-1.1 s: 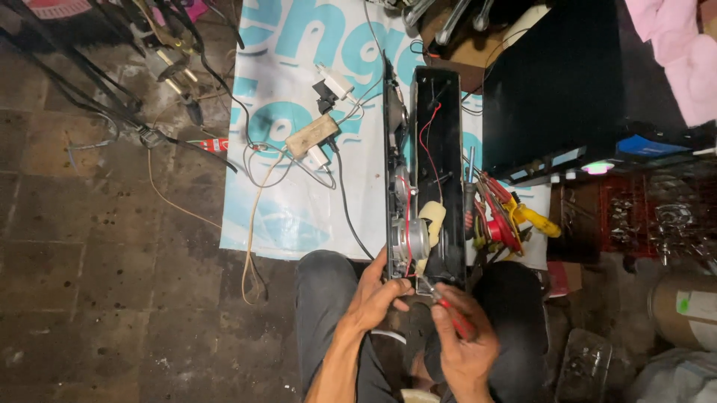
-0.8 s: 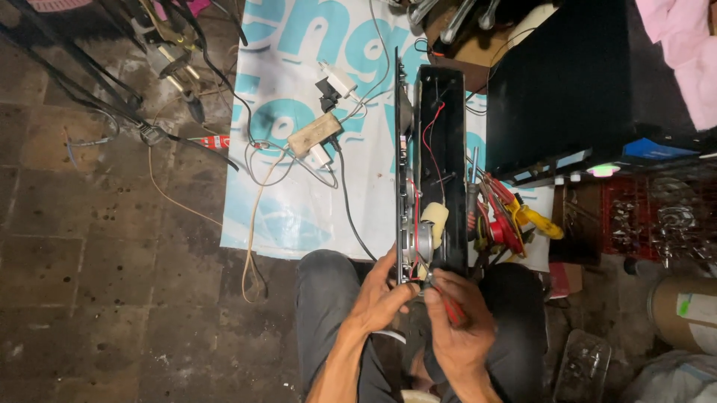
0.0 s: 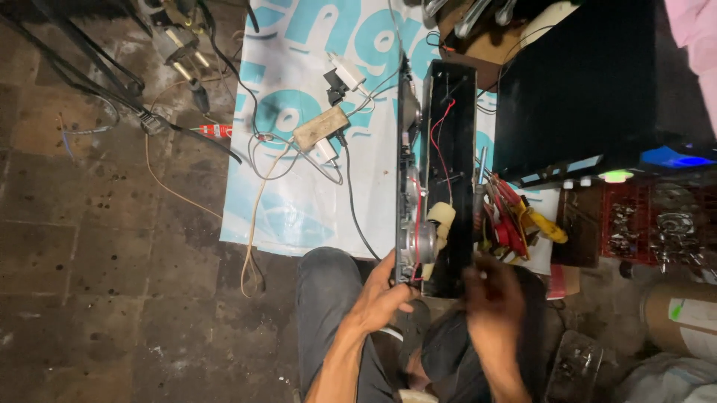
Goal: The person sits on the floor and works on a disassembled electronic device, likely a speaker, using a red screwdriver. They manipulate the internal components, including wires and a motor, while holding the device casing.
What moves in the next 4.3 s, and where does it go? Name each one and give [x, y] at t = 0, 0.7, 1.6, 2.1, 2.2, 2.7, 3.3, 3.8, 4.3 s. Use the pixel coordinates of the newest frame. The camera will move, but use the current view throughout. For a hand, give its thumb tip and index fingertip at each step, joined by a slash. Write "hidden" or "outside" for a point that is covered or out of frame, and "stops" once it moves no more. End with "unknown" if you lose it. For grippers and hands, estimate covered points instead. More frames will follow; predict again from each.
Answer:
black speaker panel with drivers: [411, 179] [393, 183] [389, 186] [400, 190] [404, 190] [447, 208] [448, 215] [421, 207] [411, 203]
red-handled screwdriver: [442, 277] [429, 250] [419, 249] [476, 304] [450, 313] [436, 301] [440, 304] [427, 296] [426, 296]
left hand: [413, 292]/[422, 250] [380, 266]/[386, 237] [379, 255]/[379, 235] [392, 254]/[384, 239] [391, 252]/[387, 241] [438, 255]/[429, 257] [445, 259]/[427, 254] [417, 247]/[393, 246] [400, 238]/[388, 242]
right hand: [471, 272]/[475, 260] [392, 254]/[413, 220] [382, 257]/[404, 221] [448, 292]/[447, 281] [428, 304]/[420, 304] [420, 298]/[420, 296] [425, 303]/[414, 300] [411, 299]/[403, 290] [409, 299]/[401, 291]

